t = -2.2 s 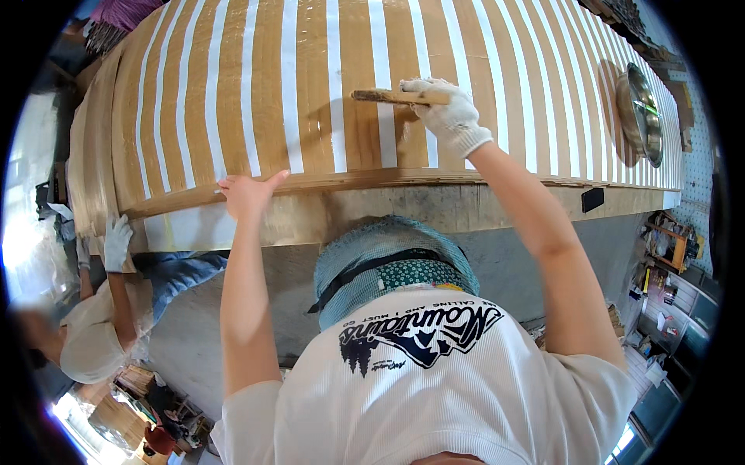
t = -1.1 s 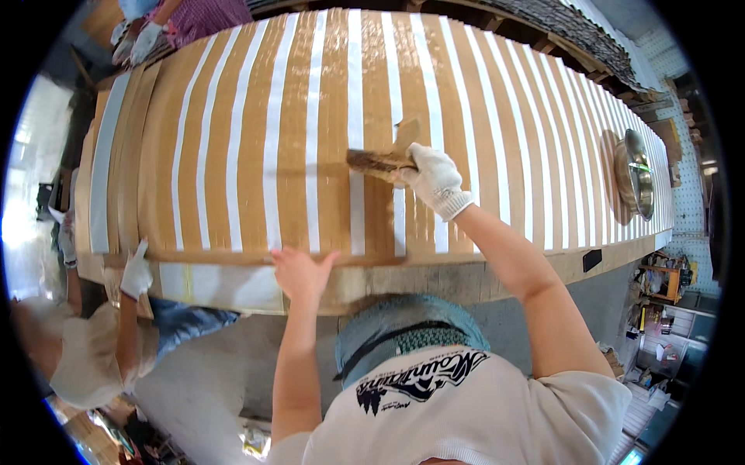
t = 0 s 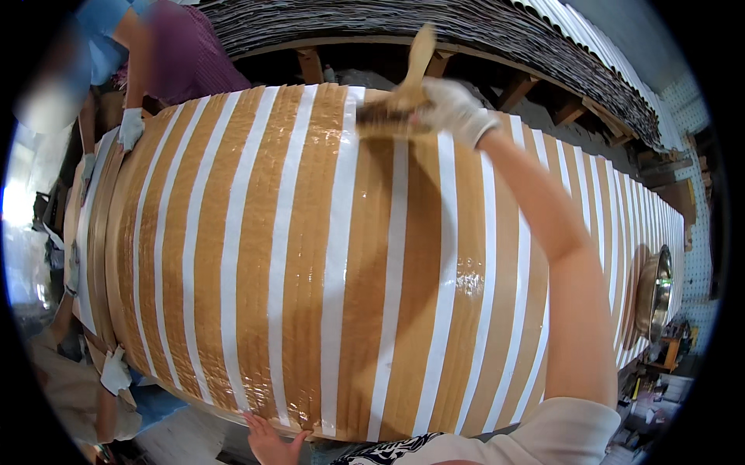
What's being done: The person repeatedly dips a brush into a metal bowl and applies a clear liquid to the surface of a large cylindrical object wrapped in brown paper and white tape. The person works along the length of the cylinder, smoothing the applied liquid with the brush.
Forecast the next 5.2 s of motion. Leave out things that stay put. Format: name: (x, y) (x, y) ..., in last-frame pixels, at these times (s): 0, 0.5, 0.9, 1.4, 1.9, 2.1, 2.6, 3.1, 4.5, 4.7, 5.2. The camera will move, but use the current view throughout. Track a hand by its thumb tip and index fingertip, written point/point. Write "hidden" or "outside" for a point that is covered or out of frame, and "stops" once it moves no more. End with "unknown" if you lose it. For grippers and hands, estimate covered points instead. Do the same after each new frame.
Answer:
wide wooden-handled brush: (393, 109) (364, 101) (359, 99) (212, 117) (478, 133) (527, 155) (190, 175) (549, 234) (430, 263) (181, 291) (526, 341)
left hand: (304, 430)/(261, 410) (311, 429)/(268, 413) (313, 432)/(279, 415) (317, 429)/(282, 413) (309, 430)/(256, 411) (311, 429)/(257, 411) (321, 427)/(265, 410) (309, 422)/(253, 404) (319, 418)/(263, 402) (319, 418)/(263, 402) (310, 415)/(256, 399)
right hand: (420, 104)/(426, 85) (382, 94)/(387, 73) (368, 88)/(376, 75) (223, 97)/(239, 89) (478, 121)/(493, 113) (529, 132)/(541, 132) (193, 168)/(212, 151) (553, 224)/(563, 221) (413, 267)/(430, 251) (180, 300)/(201, 275) (524, 346)/(543, 331)

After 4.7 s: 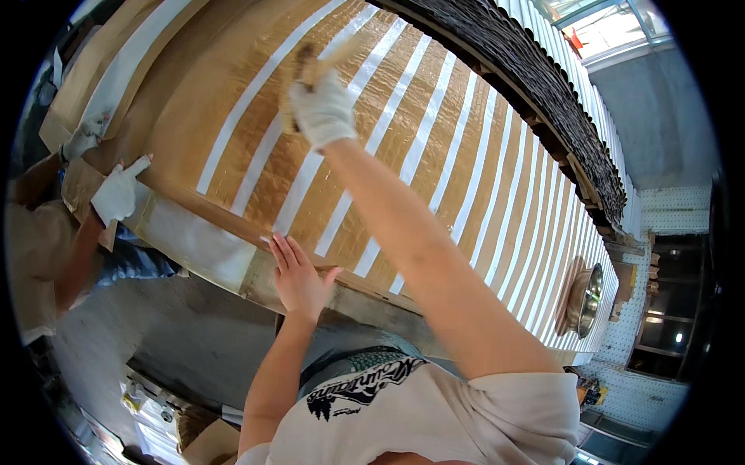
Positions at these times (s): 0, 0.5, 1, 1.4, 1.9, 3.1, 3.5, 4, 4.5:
wide wooden-handled brush: (303, 84) (504, 250) (312, 136) (468, 253) (306, 170) (503, 373) (510, 413) (550, 393) (596, 326)
left hand: (337, 268)/(286, 237) (328, 264)/(278, 234) (297, 263)/(284, 234) (284, 270)/(282, 241) (260, 249)/(259, 217) (426, 357)/(433, 352) (466, 383)/(469, 379) (505, 382)/(508, 379) (515, 348)/(514, 344)
right hand: (305, 86)/(327, 83) (505, 249)/(515, 248) (314, 145)/(337, 136) (466, 251)/(485, 245) (310, 191)/(330, 191) (509, 378)/(503, 371) (513, 417)/(510, 412) (556, 400)/(551, 392) (600, 328)/(596, 327)

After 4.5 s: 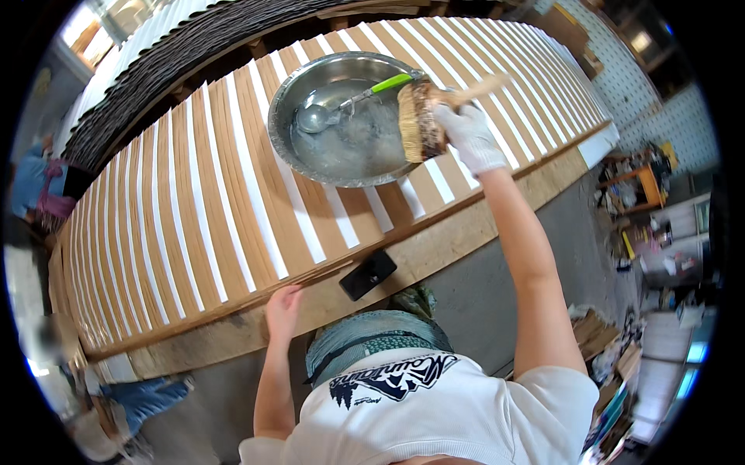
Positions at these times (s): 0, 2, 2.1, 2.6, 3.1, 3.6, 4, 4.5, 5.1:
wide wooden-handled brush: (425, 119) (150, 258) (147, 260) (118, 253) (123, 187) (116, 159) (132, 301) (136, 319) (155, 319)
left hand: (299, 296)/(297, 291) (216, 412)/(204, 407) (210, 408)/(197, 401) (149, 342)/(137, 326) (160, 359)/(152, 337) (166, 366)/(159, 342) (157, 354)/(147, 330) (142, 344)/(133, 333) (146, 332)/(135, 331)
right hand: (436, 111)/(439, 116) (142, 246)/(151, 241) (139, 249)/(149, 243) (119, 252)/(126, 240) (125, 186)/(125, 173) (121, 162)/(120, 152) (135, 297)/(129, 291) (137, 315)/(136, 310) (154, 315)/(156, 306)

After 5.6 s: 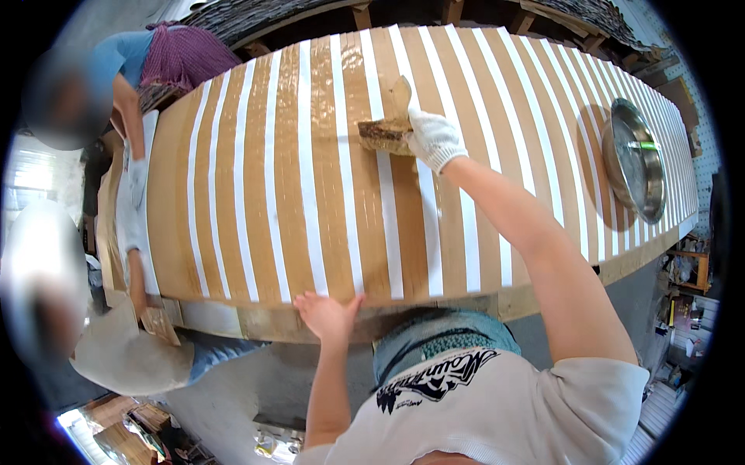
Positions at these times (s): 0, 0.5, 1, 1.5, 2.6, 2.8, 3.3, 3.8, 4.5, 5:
wide wooden-handled brush: (388, 133) (377, 33) (412, 220) (443, 249) (415, 35) (411, 31) (473, 242) (469, 265) (470, 207) (431, 45)
left hand: (362, 296)/(306, 293) (365, 314)/(306, 310) (360, 298)/(303, 295) (362, 290)/(305, 288) (363, 318)/(304, 313) (360, 318)/(303, 311) (360, 302)/(302, 297) (361, 295)/(301, 291) (362, 299)/(304, 294) (366, 316)/(305, 313)
right hand: (414, 131)/(414, 121) (392, 34)/(394, 29) (435, 217)/(426, 205) (460, 252)/(460, 240) (429, 39)/(434, 29) (428, 36)/(431, 31) (494, 239)/(485, 228) (488, 265)/(487, 251) (491, 216)/(497, 198) (451, 48)/(453, 33)

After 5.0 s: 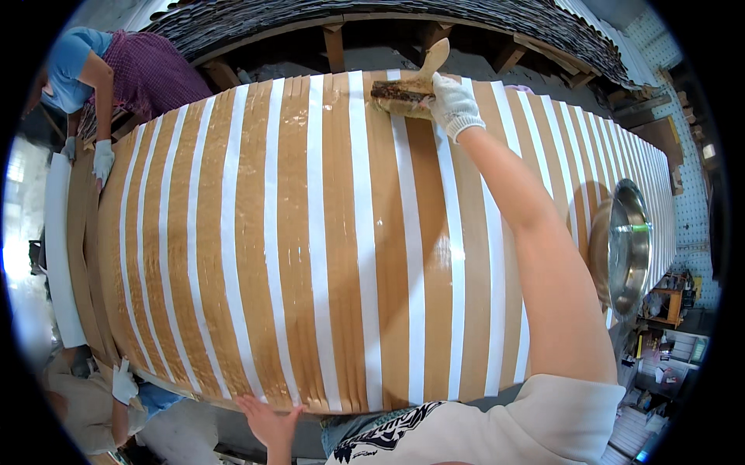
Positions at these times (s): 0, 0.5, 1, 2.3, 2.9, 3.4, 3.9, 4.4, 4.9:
wide wooden-handled brush: (405, 94) (355, 88) (313, 89) (189, 118) (484, 111) (193, 168) (504, 180) (191, 218) (440, 210)
left hand: (306, 407)/(246, 397) (305, 405)/(253, 393) (309, 405)/(257, 397) (316, 402)/(262, 394) (315, 403)/(249, 394) (320, 400)/(255, 392) (310, 395)/(248, 387) (318, 397)/(254, 389) (304, 392)/(245, 384)
right hand: (431, 100)/(436, 80) (374, 83)/(385, 66) (329, 80)/(332, 60) (187, 110)/(201, 99) (480, 98)/(495, 91) (199, 165)/(214, 147) (503, 175)/(517, 162) (197, 225)/(211, 196) (438, 219)/(455, 203)

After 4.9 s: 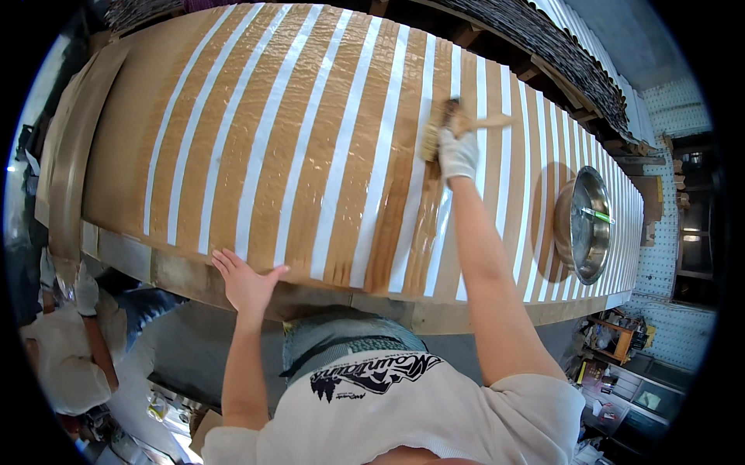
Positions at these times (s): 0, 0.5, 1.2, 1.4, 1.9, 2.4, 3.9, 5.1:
wide wooden-handled brush: (443, 128) (419, 118) (482, 215) (495, 223) (267, 140) (482, 239) (265, 158) (313, 214)
left hand: (284, 269)/(224, 253) (284, 275)/(233, 254) (247, 287)/(231, 257) (248, 288)/(233, 257) (236, 288)/(229, 257) (241, 291)/(235, 260) (226, 276)/(222, 251) (232, 274)/(223, 248)
right hand: (441, 130)/(455, 129) (410, 124)/(430, 124) (478, 211)/(496, 210) (484, 216)/(498, 217) (263, 154)/(289, 137) (475, 228)/(493, 232) (267, 173)/(287, 159) (329, 231)/(328, 209)

